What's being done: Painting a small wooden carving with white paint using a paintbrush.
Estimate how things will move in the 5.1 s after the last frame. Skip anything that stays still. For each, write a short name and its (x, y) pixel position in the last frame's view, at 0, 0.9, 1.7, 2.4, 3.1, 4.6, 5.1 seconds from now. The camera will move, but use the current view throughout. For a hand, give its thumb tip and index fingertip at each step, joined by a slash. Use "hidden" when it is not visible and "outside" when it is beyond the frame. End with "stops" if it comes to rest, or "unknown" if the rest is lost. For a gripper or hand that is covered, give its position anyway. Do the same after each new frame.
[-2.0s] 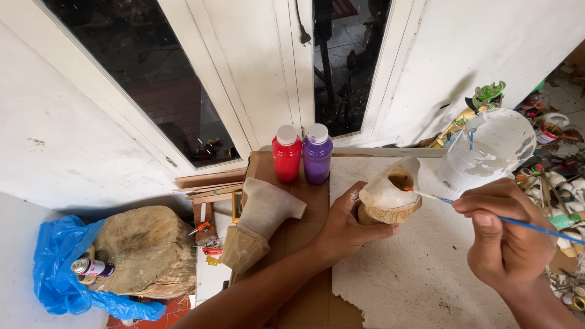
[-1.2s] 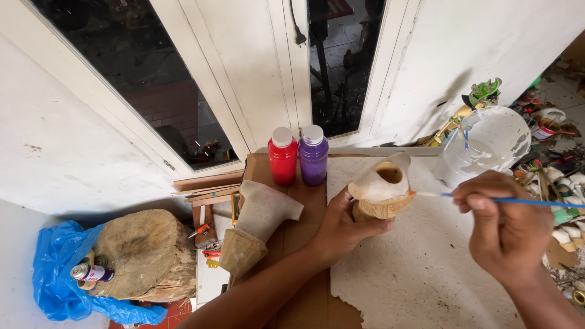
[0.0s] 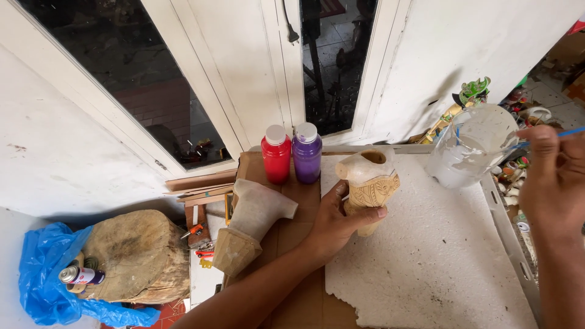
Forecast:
thin blue paintbrush: (544, 138) (545, 146) (467, 222) (460, 222) (445, 229) (455, 217) (465, 207)
left hand: (381, 212)/(371, 187) (382, 211)/(371, 183) (383, 210)/(369, 176) (384, 211)/(368, 176) (379, 217)/(362, 183) (389, 217)/(360, 192) (387, 216)/(359, 195)
right hand: (543, 127)/(521, 132) (538, 133)/(531, 142) (424, 202)/(426, 201) (416, 207)/(421, 200) (403, 215)/(406, 208) (415, 205)/(420, 193) (426, 190)/(430, 182)

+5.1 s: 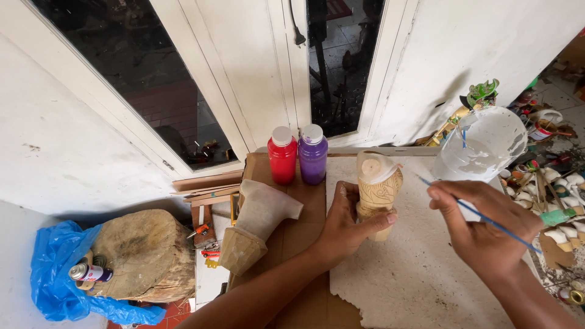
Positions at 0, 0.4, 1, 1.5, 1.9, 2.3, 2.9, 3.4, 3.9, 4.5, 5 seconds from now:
thin blue paintbrush: (470, 208) (474, 208) (472, 186) (475, 193) (481, 192) (489, 193) (484, 201) (497, 185) (492, 198) (494, 202) (497, 203)
left hand: (391, 217)/(363, 196) (389, 217)/(366, 195) (387, 218)/(376, 182) (371, 222)/(383, 195) (369, 223)/(387, 196) (378, 221)/(387, 199) (384, 226)/(385, 193) (383, 226)/(381, 198) (379, 221)/(385, 200) (372, 220)/(387, 198) (370, 220)/(386, 201)
right hand: (431, 191)/(435, 183) (432, 191)/(435, 185) (443, 180)/(444, 174) (443, 187)/(429, 179) (451, 188)/(436, 186) (454, 188)/(438, 187) (449, 194)/(432, 194) (478, 178)/(457, 183) (465, 190)/(447, 190) (468, 192)/(449, 189) (465, 197)/(448, 200)

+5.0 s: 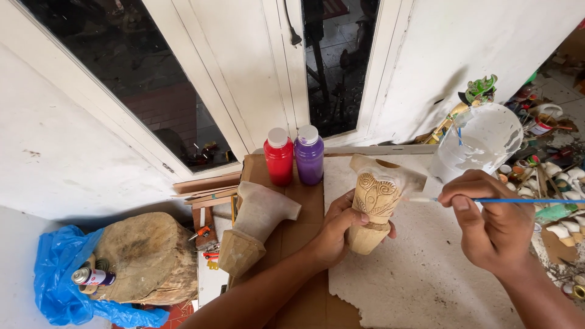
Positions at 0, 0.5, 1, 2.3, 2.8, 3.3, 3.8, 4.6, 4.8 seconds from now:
patterned wooden torso carving: (377, 201) (377, 201) (375, 200) (386, 206) (387, 208) (386, 208) (387, 207) (384, 205) (379, 201)
left hand: (368, 220)/(384, 200) (367, 220)/(385, 200) (366, 221)/(381, 203) (379, 229)/(380, 207) (381, 231)/(383, 206) (381, 231)/(381, 209) (380, 230)/(380, 207) (379, 229)/(384, 202) (372, 223)/(381, 197)
right hand: (462, 195)/(445, 198) (454, 195)/(435, 193) (460, 192)/(440, 194) (455, 195)/(436, 187) (472, 193)/(450, 198) (460, 195)/(439, 191) (467, 195)/(448, 202) (478, 192)/(452, 190) (463, 197)/(441, 195)

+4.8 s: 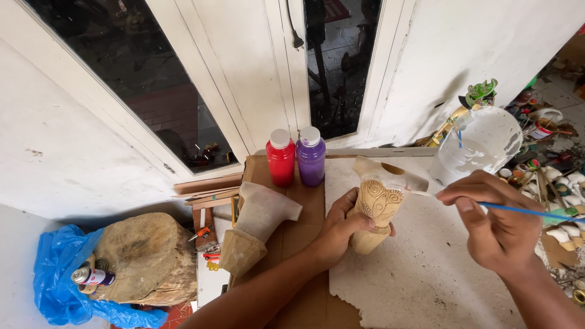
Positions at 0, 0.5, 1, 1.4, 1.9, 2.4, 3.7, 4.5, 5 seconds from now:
thin blue paintbrush: (497, 207) (489, 211) (486, 209) (485, 206) (489, 206) (485, 206) (493, 202) (490, 213) (491, 211)
right hand: (464, 197)/(442, 196) (452, 193)/(435, 186) (450, 197)/(432, 192) (451, 192)/(434, 184) (453, 188)/(439, 180) (448, 194)/(434, 189) (449, 188)/(435, 185) (449, 200)/(436, 190) (453, 200)/(439, 198)

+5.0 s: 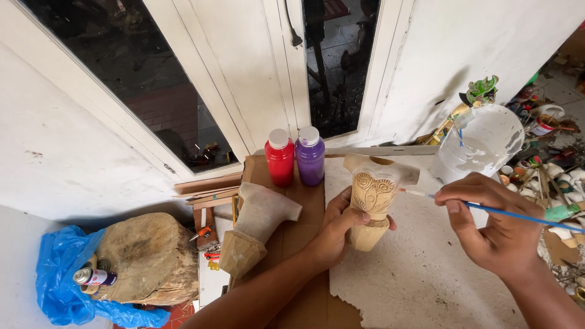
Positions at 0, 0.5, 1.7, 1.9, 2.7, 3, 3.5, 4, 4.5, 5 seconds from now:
thin blue paintbrush: (492, 210) (477, 213) (460, 220) (467, 220) (465, 218) (535, 142) (535, 130) (540, 141) (530, 140) (544, 146)
left hand: (367, 217)/(383, 194) (363, 214)/(384, 195) (359, 209)/(385, 202) (358, 210)/(385, 203) (360, 210)/(387, 201) (359, 208)/(383, 204) stops
right hand: (453, 200)/(439, 198) (440, 202)/(429, 198) (429, 209)/(413, 200) (437, 205)/(423, 197) (434, 207)/(419, 196) (550, 148)/(533, 150) (508, 135)/(516, 139) (541, 125)/(518, 135) (577, 140)/(552, 133) (560, 137)/(544, 141)

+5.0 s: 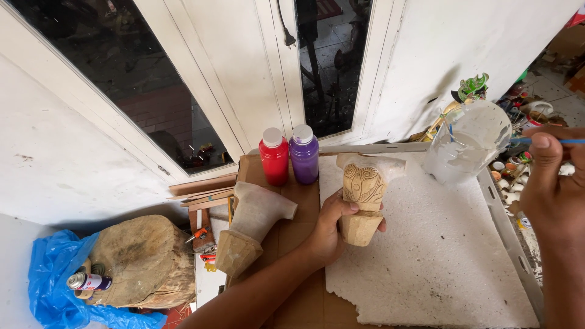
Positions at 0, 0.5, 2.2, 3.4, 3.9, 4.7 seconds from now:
thin blue paintbrush: (532, 141) (529, 140) (521, 133) (468, 205) (463, 204) (461, 196)
left hand: (355, 207)/(376, 201) (367, 211)/(369, 194) (356, 198)/(370, 193) (353, 199)/(371, 201) (350, 198)/(373, 206) (356, 202)/(372, 205)
right hand: (547, 132)/(531, 136) (534, 129)/(521, 137) (571, 165)/(550, 171) (481, 204)/(455, 199) (476, 208)/(452, 197) (464, 204)/(445, 187)

